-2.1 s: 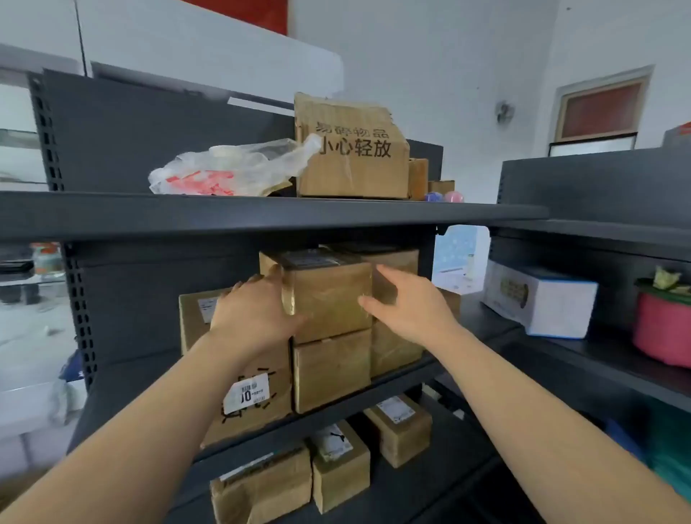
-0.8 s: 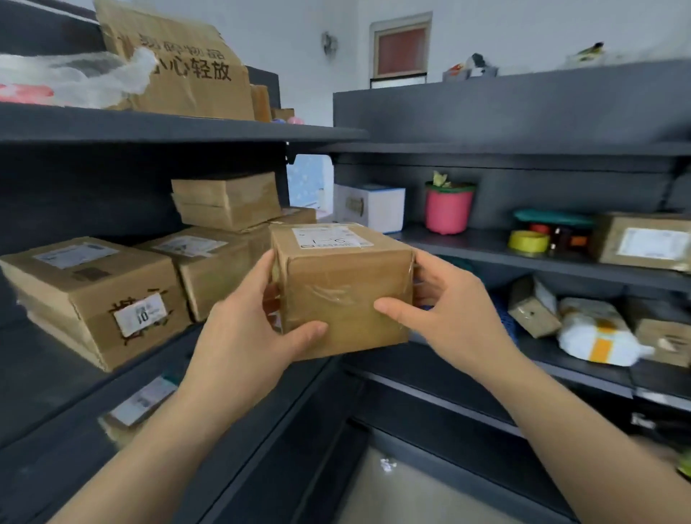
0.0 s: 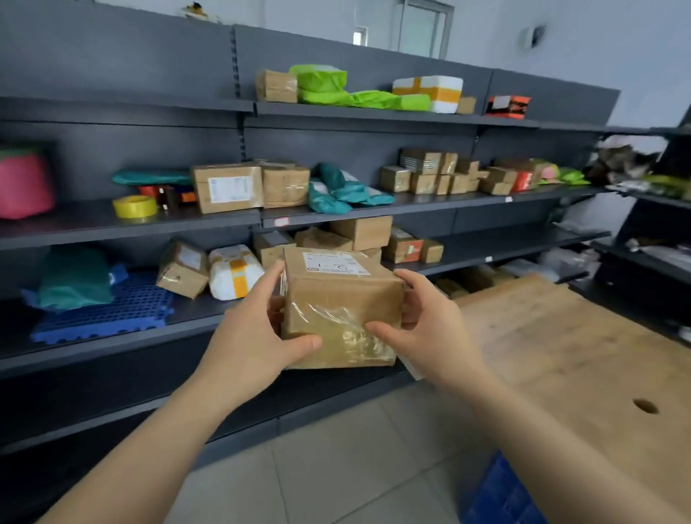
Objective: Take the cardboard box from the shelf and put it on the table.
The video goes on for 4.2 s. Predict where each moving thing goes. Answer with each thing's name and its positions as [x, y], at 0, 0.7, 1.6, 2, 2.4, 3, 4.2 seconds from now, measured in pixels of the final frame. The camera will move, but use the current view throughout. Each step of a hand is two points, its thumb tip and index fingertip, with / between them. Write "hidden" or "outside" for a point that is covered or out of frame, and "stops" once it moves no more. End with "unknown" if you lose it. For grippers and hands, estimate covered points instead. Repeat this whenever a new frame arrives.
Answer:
cardboard box with label marked 1-8: [341, 308] [498, 302] [540, 309] [542, 307] stops
left hand: [322, 345]/[286, 255] [483, 303]/[481, 264] [520, 316]/[522, 287] [522, 309]/[522, 289] [491, 282]/[487, 280] [309, 264]/[301, 265] outside
right hand: [364, 329]/[391, 265] [517, 307]/[539, 283] [553, 321]/[566, 315] [552, 319]/[563, 318] [515, 292]/[519, 283] [332, 270]/[331, 255] outside

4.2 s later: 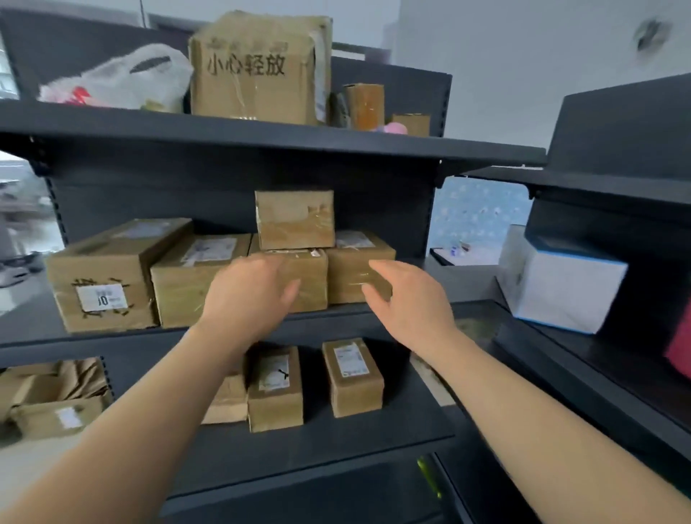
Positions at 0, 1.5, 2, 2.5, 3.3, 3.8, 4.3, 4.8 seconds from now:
taped cardboard box with white printed label: [295, 219] [423, 294] hidden hidden hidden hidden hidden hidden
left hand: [298, 277]/[282, 266] [409, 346]/[399, 246] unknown
right hand: [365, 281]/[369, 255] [464, 341]/[498, 269] unknown

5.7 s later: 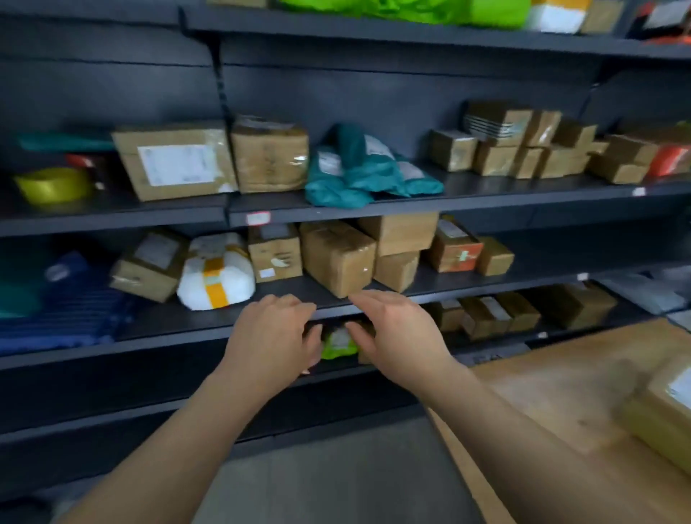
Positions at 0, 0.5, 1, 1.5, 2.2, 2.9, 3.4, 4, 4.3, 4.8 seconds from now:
cardboard box with red-marked label: hidden hidden hidden hidden hidden outside outside [9, 294] [325, 344] [592, 421]
left hand: [322, 322]/[315, 314] outside unknown
right hand: [348, 322]/[350, 293] outside outside unknown

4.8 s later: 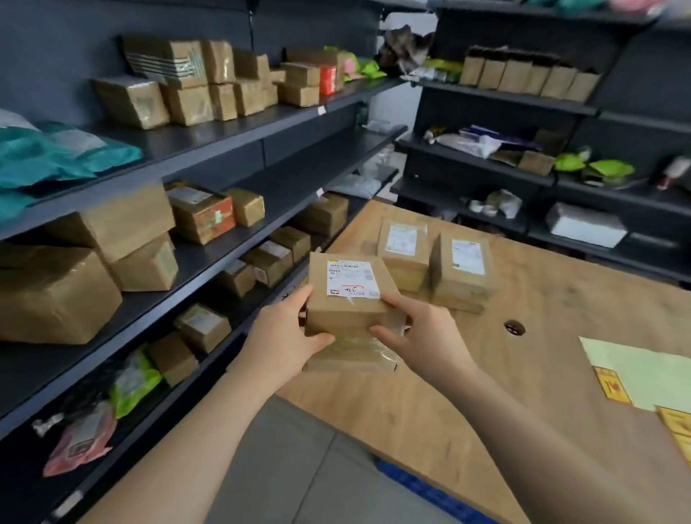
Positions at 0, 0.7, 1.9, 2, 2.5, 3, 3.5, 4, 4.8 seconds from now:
cardboard box with red-marked label: [351, 311] [385, 301] stops
left hand: [335, 337]/[320, 278] [363, 330]/[355, 290] [100, 453]/[84, 459] outside unknown
right hand: [374, 328]/[378, 291] [397, 330]/[397, 308] [165, 411]/[150, 386] [42, 496]/[21, 468] unknown

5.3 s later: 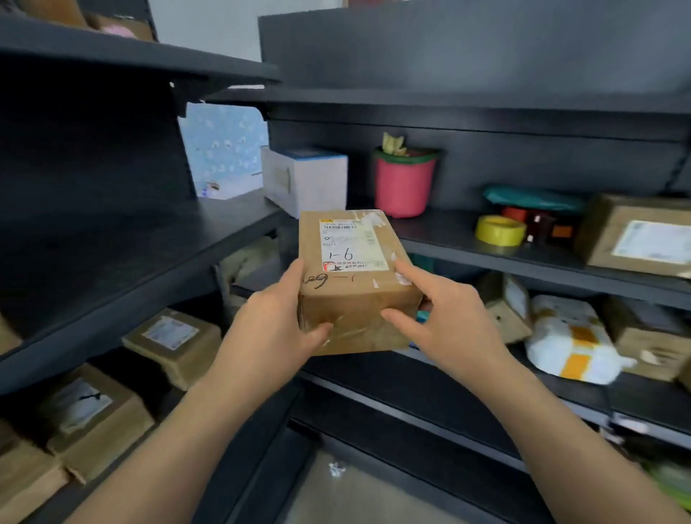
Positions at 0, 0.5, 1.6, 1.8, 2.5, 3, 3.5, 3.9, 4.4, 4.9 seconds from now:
cardboard box with label marked 1-6: [352, 281] outside hidden hidden hidden hidden hidden hidden hidden hidden
left hand: [336, 324]/[323, 264] outside unknown
right hand: [382, 312]/[393, 253] outside unknown

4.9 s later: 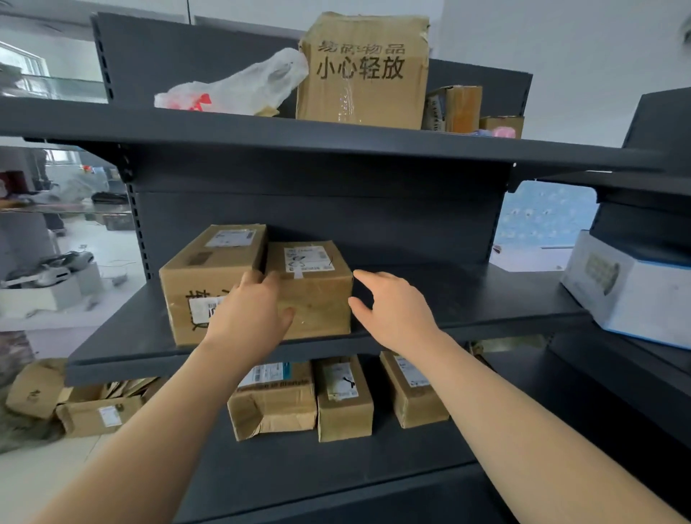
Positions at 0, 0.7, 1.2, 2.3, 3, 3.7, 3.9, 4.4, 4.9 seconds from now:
cardboard box with black scribbled label: [309, 287] [345, 281] [417, 290] hidden hidden hidden hidden hidden hidden
left hand: [292, 306]/[274, 273] [341, 296]/[312, 258] [409, 315]/[384, 263] unknown
right hand: [351, 292]/[353, 263] [373, 290]/[376, 252] [446, 305]/[451, 265] unknown

